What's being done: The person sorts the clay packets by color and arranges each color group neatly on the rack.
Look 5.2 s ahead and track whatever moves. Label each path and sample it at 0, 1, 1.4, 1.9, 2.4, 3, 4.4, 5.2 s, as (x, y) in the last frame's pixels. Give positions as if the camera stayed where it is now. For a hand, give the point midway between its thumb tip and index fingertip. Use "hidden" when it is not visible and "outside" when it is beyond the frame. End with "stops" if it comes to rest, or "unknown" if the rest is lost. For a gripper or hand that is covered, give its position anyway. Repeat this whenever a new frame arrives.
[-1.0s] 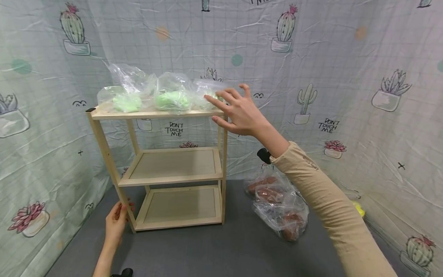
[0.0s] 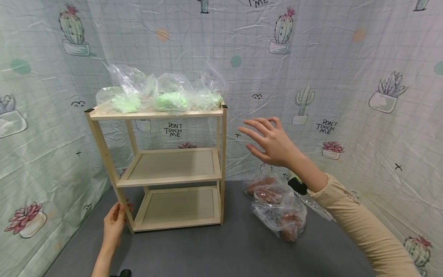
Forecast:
brown clay in clear bag: (288, 223) (288, 223) (288, 223) (288, 223) (287, 224) (285, 227) (278, 226) (269, 214)
right hand: (241, 138) (290, 208) (293, 220) (292, 226) (291, 226) (290, 228) (287, 231) (277, 222)

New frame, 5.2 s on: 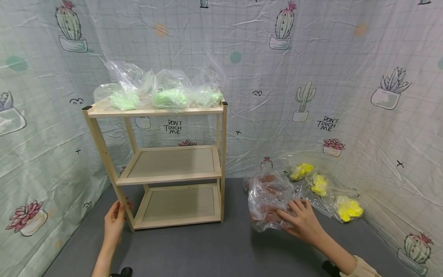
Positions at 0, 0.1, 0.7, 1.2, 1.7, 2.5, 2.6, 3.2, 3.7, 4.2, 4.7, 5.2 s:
brown clay in clear bag: (270, 213) (267, 212) (249, 203) (226, 188) (203, 173) (187, 166) (186, 165) (185, 165) (177, 164) (163, 163) (149, 160) (146, 158)
right hand: (278, 220) (275, 219) (257, 213) (233, 200) (204, 184) (187, 172) (187, 174) (195, 176) (181, 174) (162, 174) (141, 177) (132, 175)

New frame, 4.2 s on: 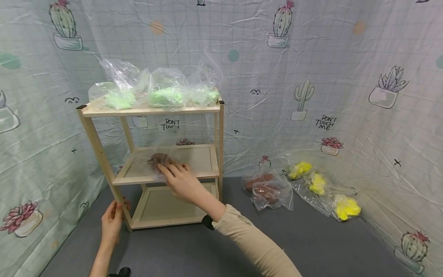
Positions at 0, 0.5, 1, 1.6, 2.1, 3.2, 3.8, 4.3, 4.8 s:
brown clay in clear bag: (160, 162) (146, 160) stops
right hand: (159, 174) (138, 177) (128, 175) (139, 181) (168, 191) (269, 198) (271, 200) stops

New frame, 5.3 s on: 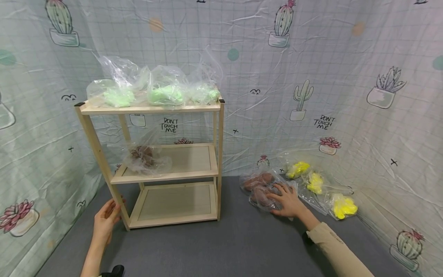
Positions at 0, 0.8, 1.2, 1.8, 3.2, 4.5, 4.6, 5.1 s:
brown clay in clear bag: (266, 198) (265, 201) (266, 201) (262, 199) (215, 170) (188, 150) (187, 150) (185, 156)
right hand: (267, 205) (265, 206) (265, 208) (263, 206) (215, 180) (182, 152) (180, 154) (178, 167)

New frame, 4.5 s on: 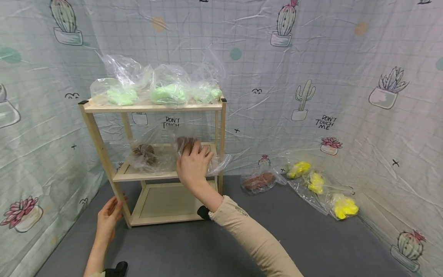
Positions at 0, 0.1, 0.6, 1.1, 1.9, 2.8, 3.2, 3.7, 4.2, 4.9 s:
brown clay in clear bag: (190, 148) (188, 149) (186, 155) (186, 156) (176, 155) stops
right hand: (183, 151) (182, 153) (180, 166) (186, 171) (165, 169) (168, 173) (191, 183) (252, 183) (268, 180) (267, 180)

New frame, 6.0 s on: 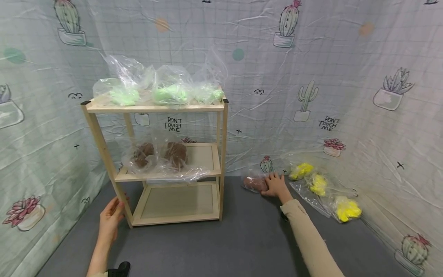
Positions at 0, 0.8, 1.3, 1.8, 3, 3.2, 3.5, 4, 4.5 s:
brown clay in clear bag: (258, 183) (260, 192) (262, 195) (264, 195) (239, 180) (224, 173) (203, 161) (190, 145) (194, 139)
right hand: (263, 188) (267, 196) (270, 199) (273, 200) (243, 186) (228, 179) (207, 168) (189, 150) (189, 138)

